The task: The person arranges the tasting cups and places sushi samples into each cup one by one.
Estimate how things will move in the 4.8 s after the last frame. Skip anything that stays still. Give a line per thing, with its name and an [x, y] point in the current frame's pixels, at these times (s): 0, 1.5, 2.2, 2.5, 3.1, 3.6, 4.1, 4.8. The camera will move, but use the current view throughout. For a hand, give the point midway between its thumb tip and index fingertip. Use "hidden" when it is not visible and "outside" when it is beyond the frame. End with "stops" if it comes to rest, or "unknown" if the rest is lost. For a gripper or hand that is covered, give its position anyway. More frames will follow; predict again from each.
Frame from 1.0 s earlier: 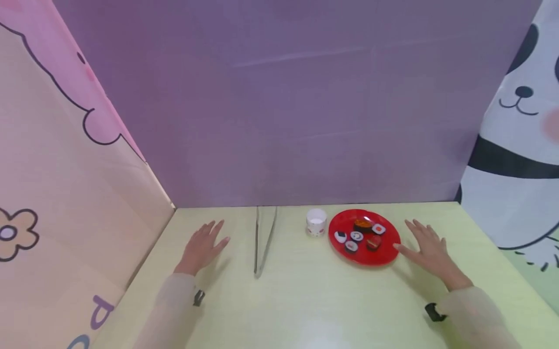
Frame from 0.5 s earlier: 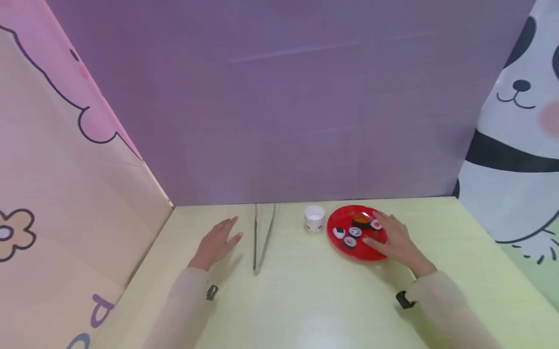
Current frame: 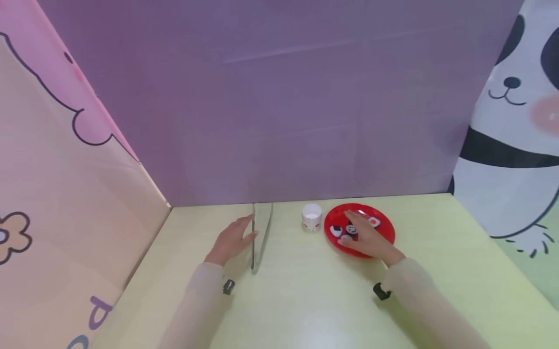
left hand: [257, 223] [288, 216] [303, 213] [310, 214] [312, 218] [311, 217] [310, 218] [309, 210]
right hand: [344, 228] [316, 216] stops

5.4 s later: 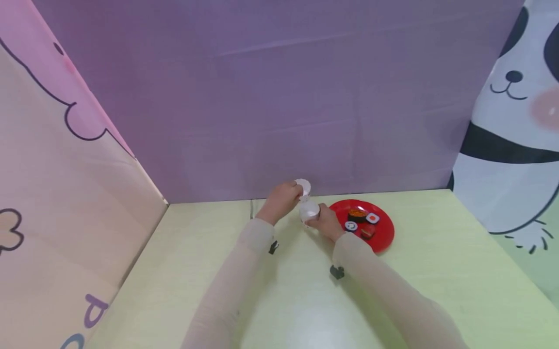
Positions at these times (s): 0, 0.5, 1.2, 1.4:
white paper tasting cup: [302, 189] [291, 192] [291, 209] [291, 210]
left hand: [301, 197] [292, 198] [293, 212] [294, 212]

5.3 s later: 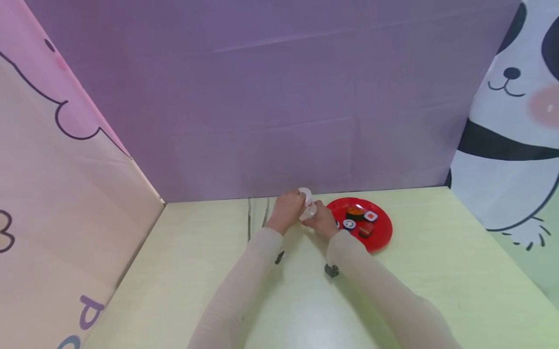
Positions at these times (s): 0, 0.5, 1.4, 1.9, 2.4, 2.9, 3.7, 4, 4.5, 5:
white paper tasting cup: [305, 198] [295, 199] [289, 220] hidden hidden hidden hidden hidden hidden hidden
left hand: [303, 203] [298, 203] [290, 222] [293, 230] [292, 231] [303, 219] [309, 217] [307, 219] [305, 214] [305, 211]

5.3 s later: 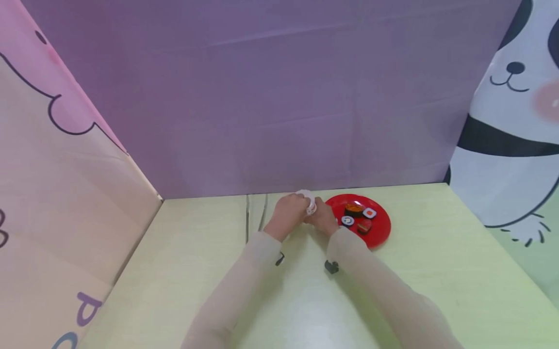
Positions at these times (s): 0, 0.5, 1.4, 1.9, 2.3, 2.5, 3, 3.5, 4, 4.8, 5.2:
white paper tasting cup: [306, 201] [306, 215] [306, 235] stops
left hand: [306, 209] [307, 220] [306, 238] [306, 237] [307, 229] [307, 218] [308, 214] [310, 213] [309, 213] [305, 210] [303, 205]

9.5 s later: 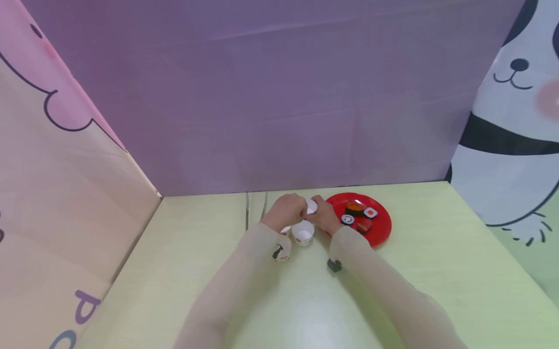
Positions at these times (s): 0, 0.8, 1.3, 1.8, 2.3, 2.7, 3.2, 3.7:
left hand: [303, 216] [308, 213] [308, 212] [309, 213] [307, 213] [307, 212] [308, 210] [308, 203]

